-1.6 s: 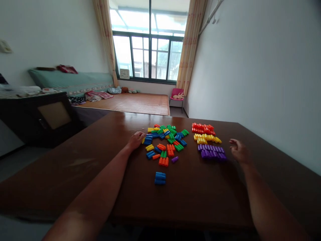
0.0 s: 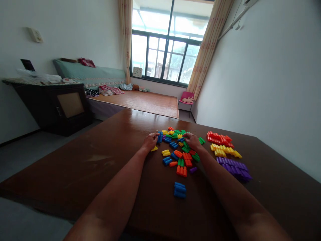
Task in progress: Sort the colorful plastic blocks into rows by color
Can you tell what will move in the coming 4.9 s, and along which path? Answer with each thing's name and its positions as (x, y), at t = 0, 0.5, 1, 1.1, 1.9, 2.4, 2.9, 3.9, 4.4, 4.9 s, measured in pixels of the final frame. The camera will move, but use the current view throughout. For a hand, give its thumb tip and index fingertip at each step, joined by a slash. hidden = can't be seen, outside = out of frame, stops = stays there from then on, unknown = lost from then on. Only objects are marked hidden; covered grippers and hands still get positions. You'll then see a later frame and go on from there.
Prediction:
blue plastic block: hidden hidden hidden hidden (257, 164) (255, 163) (255, 164) (249, 154) (248, 152) (247, 152)
right hand: (184, 138)/(182, 137) (187, 137)/(187, 138) (180, 139)/(180, 134) (183, 136)/(183, 133) (258, 166)/(256, 161) (256, 167)/(258, 163) (256, 167)/(259, 165) (249, 156)/(252, 155) (247, 153)/(251, 151) (253, 151)/(256, 148)

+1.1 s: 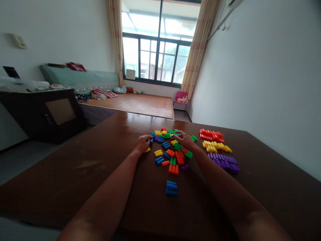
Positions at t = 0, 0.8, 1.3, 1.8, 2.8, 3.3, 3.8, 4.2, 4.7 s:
blue plastic block: hidden (246, 158) (245, 157) (244, 157) (239, 148) stops
blue plastic block: (151, 141) (150, 141) (150, 141) (150, 141) (150, 141) (150, 141) (150, 141) (156, 143) (185, 142)
yellow plastic block: (148, 149) (148, 149) (148, 149) (148, 149) (148, 149) (148, 149) (148, 149) (157, 151) (157, 150)
left hand: (150, 139)/(153, 138) (150, 138)/(152, 137) (151, 138)/(151, 137) (152, 137)/(153, 137) (153, 138)/(153, 139) (153, 137)/(152, 136) (154, 137)/(152, 137) (161, 145)/(159, 142) (185, 145)/(184, 143)
right hand: (175, 136)/(175, 133) (247, 159)/(246, 155) (246, 160)/(247, 156) (245, 160)/(248, 158) (239, 150)/(242, 150) (237, 148)/(241, 146) (242, 145)/(245, 142) (237, 141)/(237, 136) (193, 149)/(190, 137)

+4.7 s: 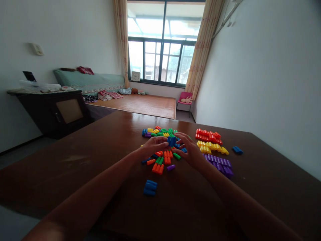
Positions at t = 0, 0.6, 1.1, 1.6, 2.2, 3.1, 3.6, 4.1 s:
blue plastic block: (172, 141) (238, 136) (249, 153) (240, 146) stops
blue plastic block: (145, 133) (145, 133) (145, 133) (145, 133) (145, 133) (145, 133) (149, 136) (164, 135)
left hand: (168, 144)/(170, 143) (148, 128)/(149, 128) (138, 131)/(139, 132) unknown
right hand: (176, 148)/(175, 136) (236, 137)/(240, 134) (249, 156)/(250, 152) (241, 149)/(239, 144) (246, 146)/(246, 139) (243, 146)/(241, 136) (243, 144)/(242, 135) (210, 133)/(207, 129)

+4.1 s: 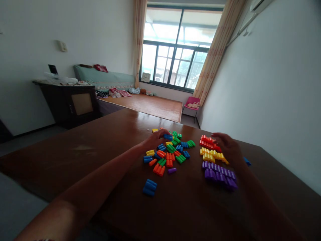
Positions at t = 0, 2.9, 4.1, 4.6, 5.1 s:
wide blue plastic block: (149, 187) (167, 155) (269, 164) (258, 162) (256, 165)
blue plastic block: (168, 137) (250, 163) stops
left hand: (168, 140)/(171, 135) (165, 163)/(169, 156) (144, 131)/(143, 130) (145, 132)/(144, 131) (150, 134)/(150, 133)
right hand: (216, 140)/(213, 136) (265, 154)/(265, 147) (261, 166)/(265, 163) (255, 164)/(252, 158) unknown

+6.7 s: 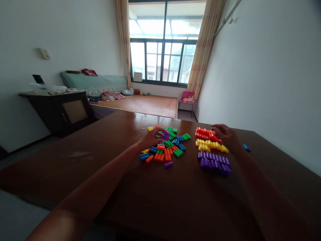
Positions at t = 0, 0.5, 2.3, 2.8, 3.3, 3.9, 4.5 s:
purple plastic block: (165, 136) (196, 135) (201, 154) stops
wide blue plastic block: hidden hidden (188, 131) (238, 152) stops
blue plastic block: (160, 141) (160, 141) (160, 141) (160, 141) (160, 141) (159, 142) (186, 133)
left hand: (163, 142)/(165, 133) (163, 140)/(166, 133) (164, 138)/(164, 132) (144, 132)/(143, 130) (148, 134)/(149, 133) (158, 145)/(161, 138) (167, 142)/(167, 134)
right hand: (213, 129)/(211, 128) (198, 138)/(201, 136) (194, 134)/(194, 131) (239, 151)/(244, 153) (253, 145)/(252, 149) unknown

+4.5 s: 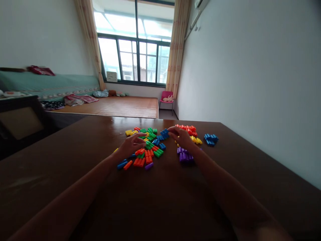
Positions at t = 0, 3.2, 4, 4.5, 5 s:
blue plastic block: (164, 133) (216, 144) stops
blue plastic block: (156, 142) (226, 142) (220, 142) stops
small blue plastic block: (132, 155) (132, 155) (132, 155) (132, 155) (132, 142)
left hand: (146, 145)/(146, 136) (118, 140)/(119, 136) (121, 137)/(123, 135) (134, 149)/(136, 148) (136, 147)/(137, 144)
right hand: (170, 134)/(169, 131) (226, 143)/(229, 143) (227, 144)/(227, 139) unknown

